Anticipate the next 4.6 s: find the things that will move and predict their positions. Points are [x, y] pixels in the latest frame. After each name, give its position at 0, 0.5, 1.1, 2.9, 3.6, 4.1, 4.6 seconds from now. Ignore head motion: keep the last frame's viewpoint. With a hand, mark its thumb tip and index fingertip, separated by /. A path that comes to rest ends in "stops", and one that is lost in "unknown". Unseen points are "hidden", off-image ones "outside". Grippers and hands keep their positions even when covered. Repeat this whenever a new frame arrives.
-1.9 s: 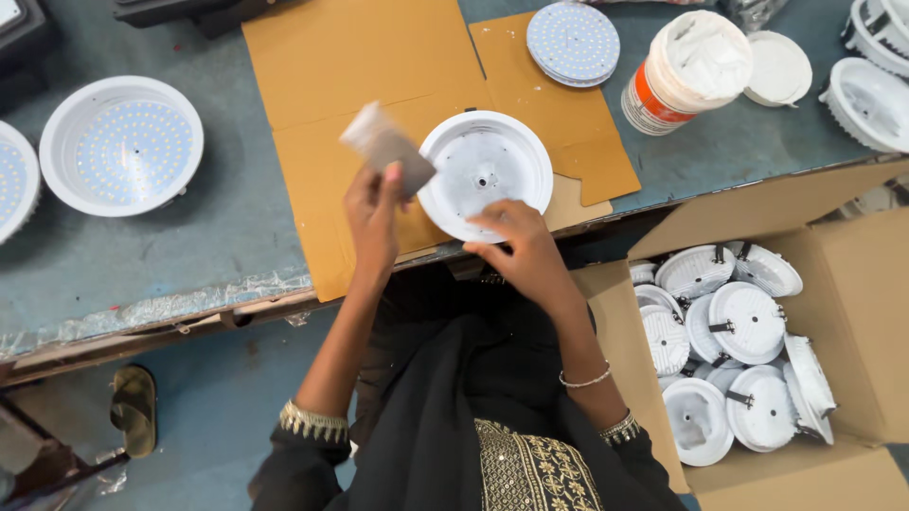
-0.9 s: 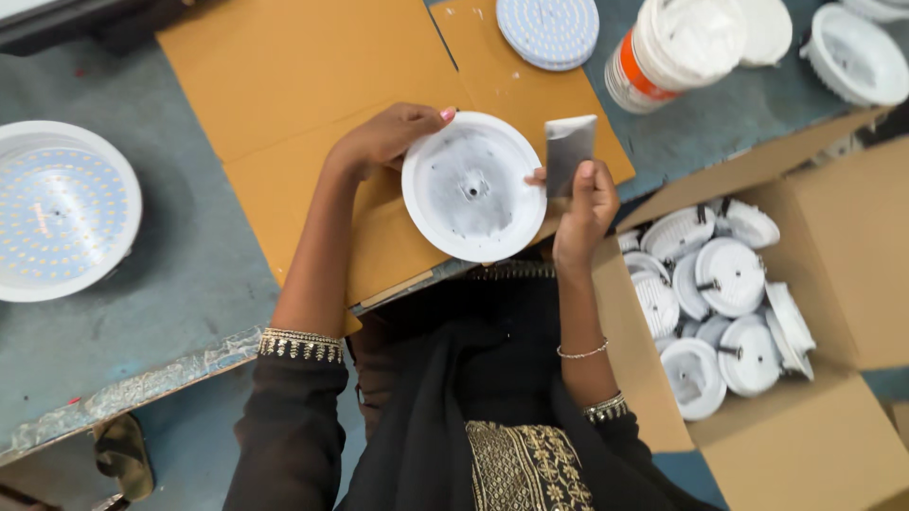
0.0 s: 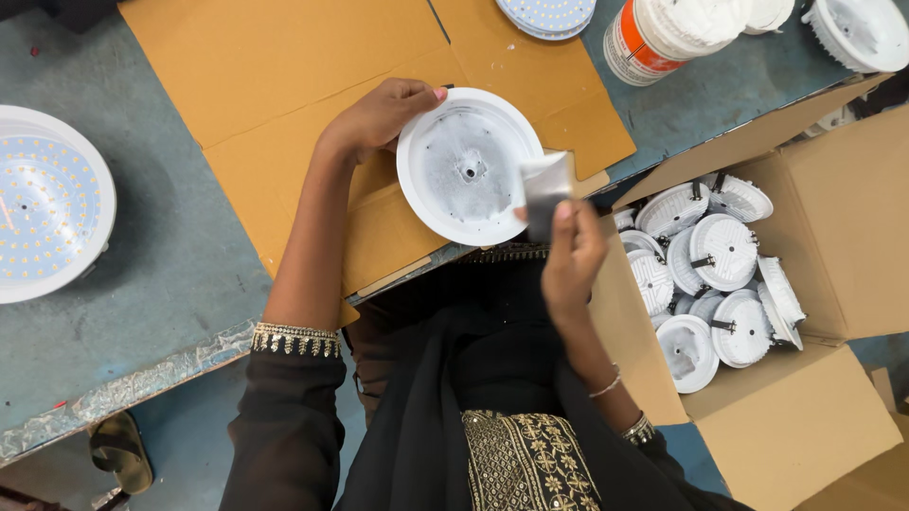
flat metal scraper: [547, 194] [680, 89] outside hidden [497, 85] [467, 124] [518, 111]
round white lamp housing: [470, 166] [470, 169] [444, 118] [440, 130] [447, 96] [456, 105] [468, 123]
left hand: [442, 92]/[439, 116] [447, 112]/[445, 124] [384, 58]/[401, 66] [400, 60]/[419, 68] [394, 42]/[402, 48] [422, 70]/[408, 52] [455, 96]/[471, 34]
right hand: [563, 208]/[547, 218] [683, 97]/[706, 79] outside unknown

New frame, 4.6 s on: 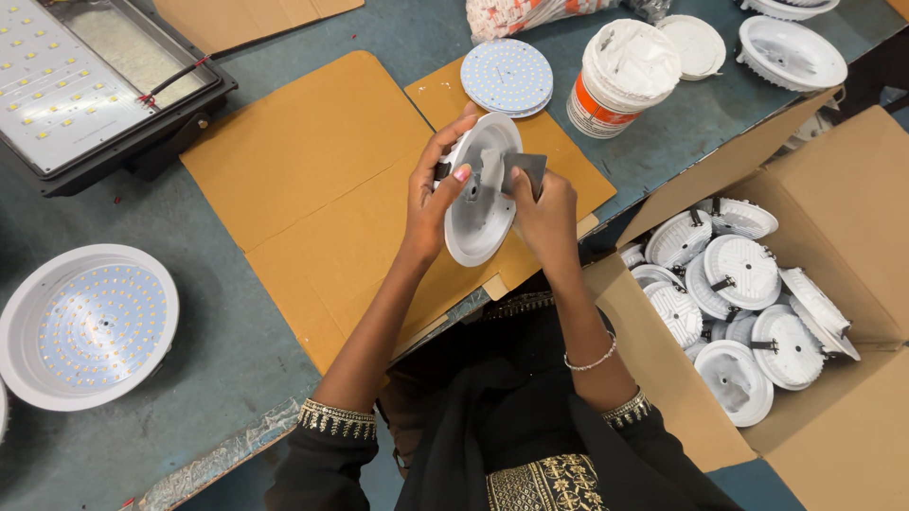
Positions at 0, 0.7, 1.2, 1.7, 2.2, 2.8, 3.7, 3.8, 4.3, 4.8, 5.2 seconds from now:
flat metal scraper: [520, 173] [484, 171] [477, 239] [490, 188] [474, 245] [492, 204] [500, 215] [508, 175] [516, 192] [489, 201] [485, 140]
left hand: [467, 170]/[472, 122] [461, 166]/[470, 115] [441, 155]/[451, 112] [444, 156]/[450, 114] [459, 173]/[465, 125] [450, 166]/[454, 118] [445, 163]/[453, 116] [445, 163]/[453, 117] [443, 160]/[452, 116] [440, 157]/[449, 114] [438, 149]/[451, 115]
right hand: [514, 170]/[514, 187] [477, 186]/[476, 157] [492, 246]/[465, 228] [513, 208]/[499, 186] [470, 253]/[472, 229] [499, 222]/[493, 200] [498, 226]/[487, 206] [508, 193]/[500, 176] [505, 204]/[503, 186] [492, 203]/[487, 178] [474, 149]/[482, 153]

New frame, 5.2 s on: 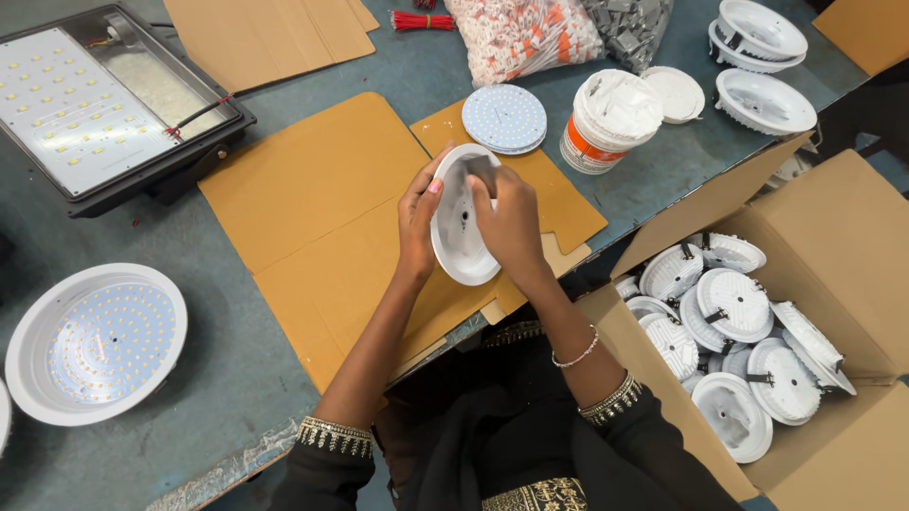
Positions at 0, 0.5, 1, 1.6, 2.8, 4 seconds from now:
flat metal scraper: [480, 173] [492, 180] [490, 278] [484, 261] [488, 222] [454, 222]
right hand: [470, 181]/[478, 185] [486, 190]/[486, 181] [498, 275]/[476, 261] [490, 272]/[484, 251] [495, 238]/[493, 213] [472, 238]/[457, 212]

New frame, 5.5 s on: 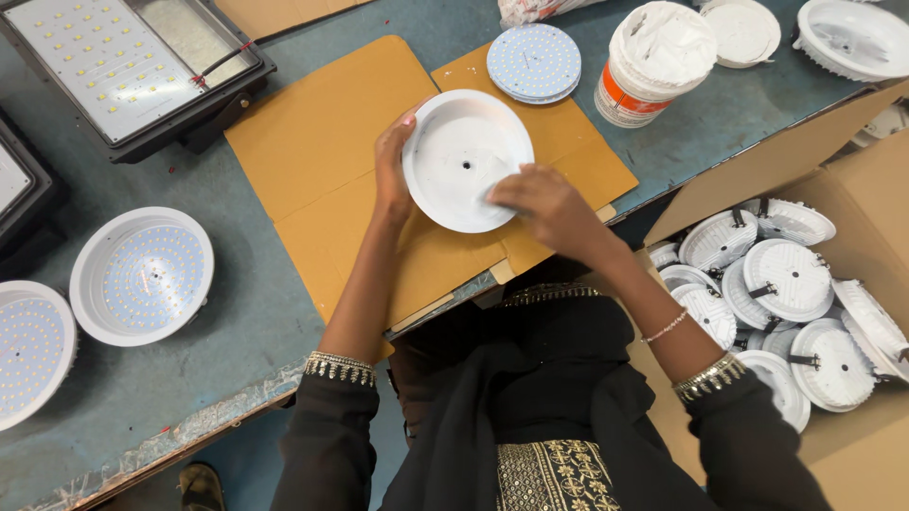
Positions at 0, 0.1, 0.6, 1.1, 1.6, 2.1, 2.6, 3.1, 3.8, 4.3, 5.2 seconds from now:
flat metal scraper: [500, 194] [518, 164] [574, 130] [589, 132] [592, 133] [588, 134] [607, 90] [657, 37] [671, 12] [649, 12] [405, 166]
round LED circuit plate: [534, 60] [534, 60] [534, 60] [534, 60] [534, 60] [538, 61] [361, 96] [368, 137] [403, 147] [437, 152] [437, 149]
left hand: [409, 122]/[433, 106] [410, 122]/[425, 111] [445, 85]/[443, 70] [442, 118]/[435, 96] [546, 56]/outside [615, 68]/outside [343, 98]/[404, 46] [305, 159]/[377, 83] [313, 168]/[404, 100] [347, 170]/[435, 116] [358, 161]/[436, 117]
right hand: [517, 207]/[496, 195] [528, 180]/[515, 162] [584, 137]/[587, 125] [601, 137]/[603, 124] [605, 139]/[606, 126] [602, 139]/[602, 127] [626, 96]/[633, 77] [662, 48]/[664, 4] [665, 16]/outside [655, 13]/outside [433, 208]/[404, 172]

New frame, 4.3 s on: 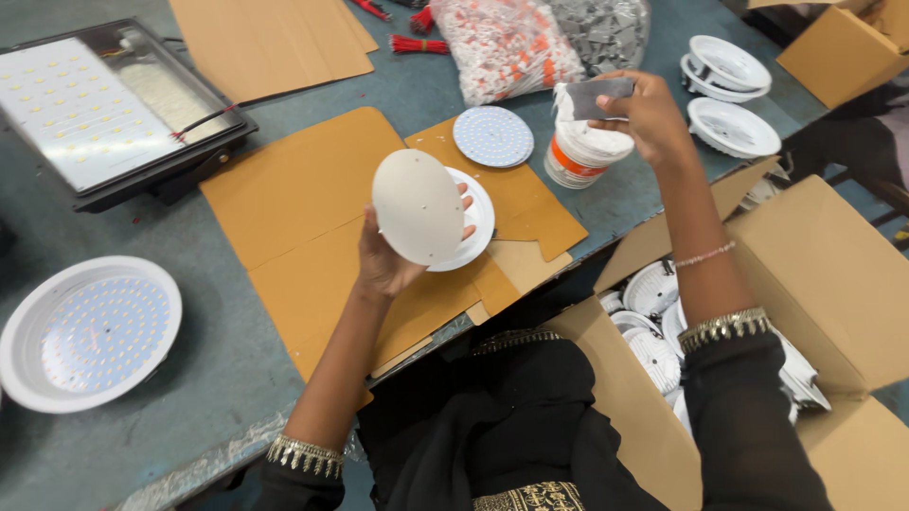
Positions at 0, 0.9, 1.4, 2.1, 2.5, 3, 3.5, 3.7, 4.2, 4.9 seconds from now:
flat metal scraper: [594, 99] [406, 210] [421, 161] [449, 172] [437, 191] [439, 245] [443, 193] [445, 212] [455, 207] [438, 241]
left hand: [360, 211]/[431, 169] [361, 206]/[426, 172] [367, 209]/[415, 174] [391, 214]/[421, 174] [408, 217]/[415, 167] [372, 196]/[432, 186] [361, 190]/[432, 177] [361, 188]/[426, 174] [366, 195]/[423, 176] [383, 213]/[391, 173]
right hand: [599, 100]/[596, 84] [430, 248]/[406, 216] [438, 177]/[426, 157] [449, 180]/[446, 164] [440, 202]/[438, 184] [445, 248]/[425, 228] [464, 201]/[441, 184] [470, 220]/[444, 201] [455, 216]/[451, 200] [432, 249]/[432, 233]

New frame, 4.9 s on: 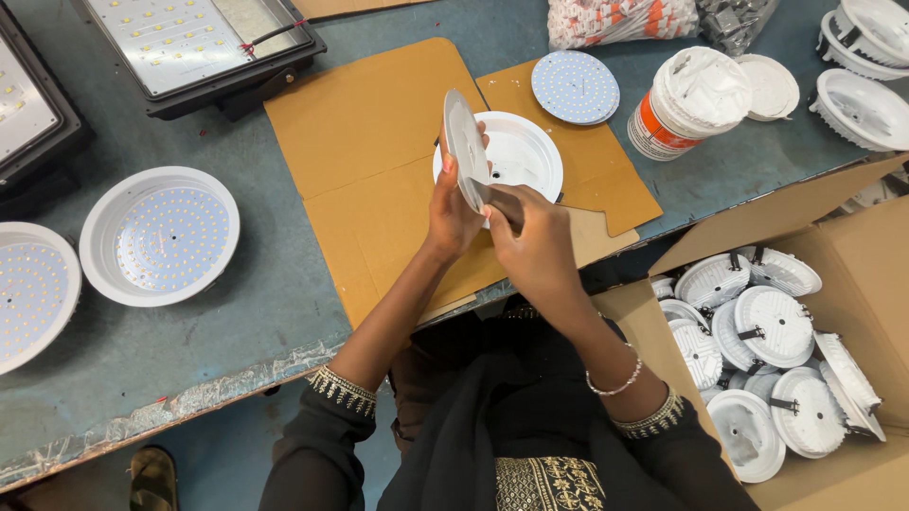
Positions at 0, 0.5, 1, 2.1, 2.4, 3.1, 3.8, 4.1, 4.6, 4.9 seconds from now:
flat metal scraper: [497, 200] [629, 158] [630, 157] [639, 150] [637, 161] [492, 200] [463, 228] [458, 231] [407, 212] [535, 218]
round white lamp housing: [501, 168] [501, 168] [527, 181] [183, 228] [179, 249] hidden hidden hidden [148, 232] [148, 232]
round LED circuit plate: [466, 152] [482, 146] [520, 181] [183, 223] [179, 244] hidden hidden hidden [157, 234] [157, 234]
round white lamp housing: [773, 325] [773, 325] [773, 325] [773, 325] [773, 325] [773, 325] [764, 321] [743, 322] [510, 201] [480, 202]
left hand: [444, 163]/[456, 119] [447, 145]/[485, 104] [560, 223]/[530, 161] [243, 232]/[228, 194] [261, 252]/[206, 203] [500, 214]/[496, 228] [470, 236]/[466, 243] [463, 240]/[465, 236] [414, 224]/[423, 226] [522, 226]/[522, 234]
right hand: [490, 208]/[492, 191] [624, 160]/[638, 144] [630, 160]/[637, 145] [640, 150]/[650, 131] [644, 165]/[639, 148] [704, 271]/[712, 258] [734, 328]/[764, 320] [823, 336]/[808, 333] [556, 256]/[548, 247] [574, 240]/[560, 216]

